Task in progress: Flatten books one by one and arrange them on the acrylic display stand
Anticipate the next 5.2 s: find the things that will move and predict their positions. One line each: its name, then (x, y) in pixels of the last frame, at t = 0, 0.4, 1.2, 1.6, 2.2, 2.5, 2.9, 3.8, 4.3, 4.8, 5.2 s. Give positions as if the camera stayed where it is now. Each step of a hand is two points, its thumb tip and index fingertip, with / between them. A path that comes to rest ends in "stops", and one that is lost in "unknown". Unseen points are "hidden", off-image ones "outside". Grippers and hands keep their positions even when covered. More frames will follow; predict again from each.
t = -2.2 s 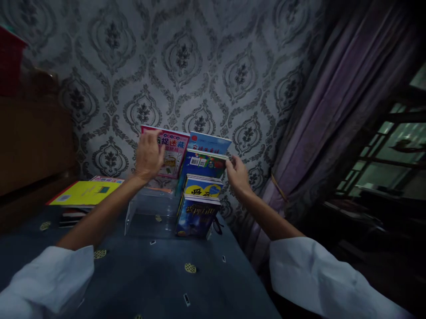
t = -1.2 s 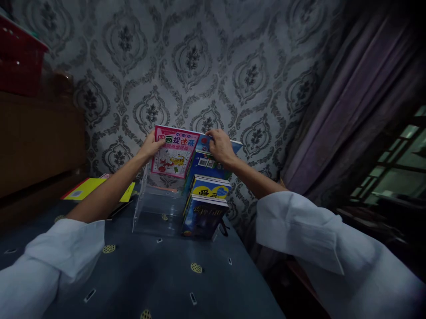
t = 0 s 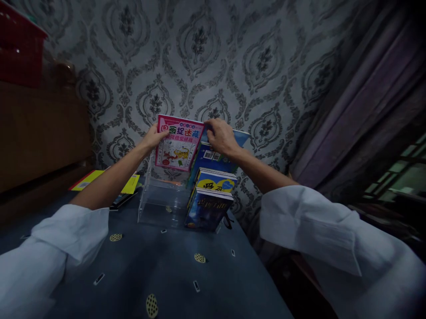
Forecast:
yellow workbook with red stripe: (104, 182) (104, 182) (104, 182) (104, 182) (104, 182) (104, 182) (104, 182) (107, 198) (95, 276) (149, 282) (147, 278)
left hand: (171, 131)/(169, 126) (174, 131)/(174, 128) (174, 128)/(174, 127) (174, 129)/(173, 128) (173, 130)/(172, 128) (169, 134)/(167, 128) (140, 166)/(138, 156) (98, 223)/(111, 211) outside/(88, 309) outside (106, 302)/(131, 272)
right hand: (208, 131)/(201, 124) (207, 130)/(200, 125) (196, 156)/(186, 150) (174, 221)/(162, 217) (155, 250)/(145, 245) (151, 257)/(141, 252) (155, 260)/(146, 254) (155, 256)/(145, 254) (155, 252)/(147, 248) (163, 249)/(158, 242) (162, 253)/(158, 242)

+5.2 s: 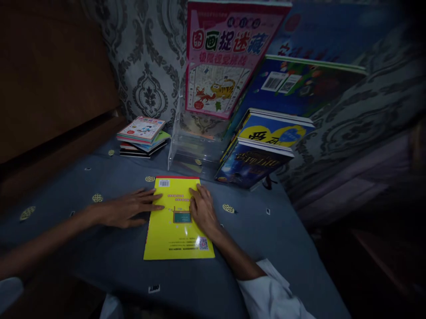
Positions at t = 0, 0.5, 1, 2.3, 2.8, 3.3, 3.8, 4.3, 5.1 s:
left hand: (147, 223)/(165, 208) (169, 194)/(173, 182) (171, 191)/(174, 180) (172, 189)/(173, 177) (190, 192)/(195, 182) (201, 191)/(207, 183) (201, 195)/(209, 192) (200, 243)/(211, 236) (175, 201)/(184, 194)
right hand: (192, 199)/(188, 189) (179, 196)/(177, 185) (197, 190)/(195, 180) (200, 193)/(196, 185) (207, 189)/(202, 176) (210, 189)/(205, 175) (206, 187)/(200, 178) (204, 189)/(200, 179) (202, 191)/(199, 181)

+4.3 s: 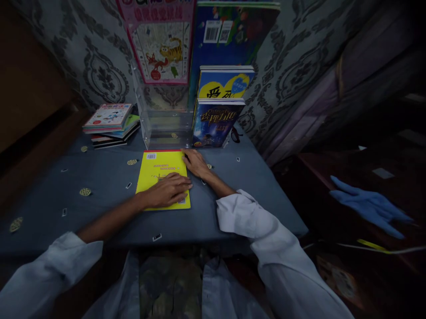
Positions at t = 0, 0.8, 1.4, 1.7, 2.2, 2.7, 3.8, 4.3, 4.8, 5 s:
yellow workbook with red stripe: (163, 178) (163, 178) (163, 178) (163, 178) (163, 178) (163, 178) (173, 182) stops
left hand: (187, 195)/(196, 189) (160, 173)/(167, 166) (138, 156)/(147, 149) (138, 157)/(147, 149) (139, 156)/(148, 150) (144, 159)/(150, 155) (151, 166)/(156, 160) (156, 163)/(159, 158) stops
right hand: (184, 157)/(180, 150) (183, 159)/(179, 152) (153, 161)/(149, 159) (149, 163)/(143, 161) (142, 196)/(129, 196) (148, 221)/(132, 216) (193, 198)/(185, 187) (182, 187)/(177, 179) (163, 163)/(160, 155) (176, 161)/(174, 154)

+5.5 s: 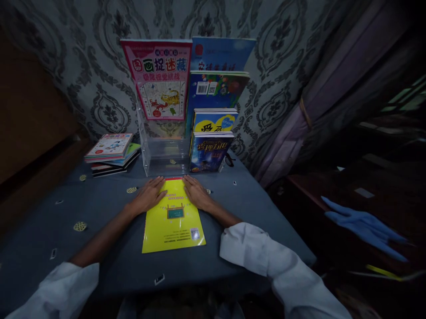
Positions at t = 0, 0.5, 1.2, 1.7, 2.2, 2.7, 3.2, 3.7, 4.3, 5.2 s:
yellow workbook with red stripe: (172, 211) (172, 211) (172, 215) (170, 236) (170, 225) (166, 206) (178, 216) (180, 211) stops
left hand: (165, 191)/(166, 181) (182, 191)/(182, 179) (191, 273)/(201, 233) (175, 279)/(200, 259) (154, 251)/(174, 237) (158, 201)/(156, 199) (175, 165)/(178, 160) (157, 193)/(160, 187) stops
right hand: (184, 187)/(181, 179) (184, 187)/(180, 179) (183, 192)/(179, 184) (186, 211)/(183, 198) (203, 235)/(203, 217) (194, 244)/(186, 236) (194, 239)/(190, 241) (199, 229)/(198, 210) (177, 197)/(173, 192) (186, 186)/(184, 177)

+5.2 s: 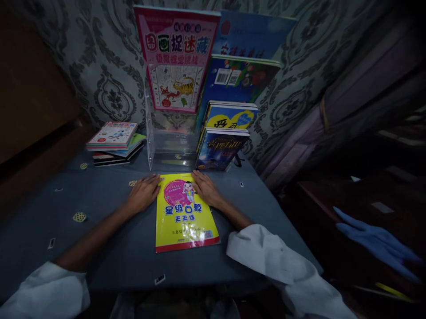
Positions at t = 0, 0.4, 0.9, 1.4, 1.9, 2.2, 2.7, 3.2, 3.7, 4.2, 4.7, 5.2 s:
left hand: (159, 187)/(163, 181) (159, 186)/(165, 179) (180, 188)/(180, 177) (194, 190)/(198, 180) (198, 198)/(205, 192) (200, 212)/(211, 206) (180, 192)/(185, 185) (162, 180)/(167, 170) (159, 179)/(165, 169) (162, 182)/(166, 173) (162, 180)/(166, 173) (163, 184)/(167, 179)
right hand: (191, 183)/(189, 174) (194, 182)/(191, 174) (195, 183)/(190, 174) (199, 175)/(194, 168) (196, 179)/(190, 174) (196, 180)/(190, 176) (194, 185)/(190, 176) (179, 189)/(173, 182) (159, 198)/(150, 194) (157, 245)/(149, 228) (159, 251)/(151, 229) (158, 249)/(152, 229)

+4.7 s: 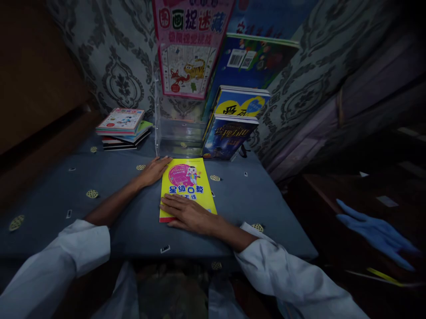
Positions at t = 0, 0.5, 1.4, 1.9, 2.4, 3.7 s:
left hand: (168, 166)/(173, 160) (169, 169)/(173, 165) (153, 227)/(169, 213) (148, 237)/(167, 227) (168, 238)/(182, 223) (206, 195)/(213, 191)
right hand: (166, 226)/(158, 208) (165, 224)/(159, 207) (165, 225)/(170, 213) (174, 226)/(168, 214) (213, 235)/(206, 213) (232, 225)/(222, 208)

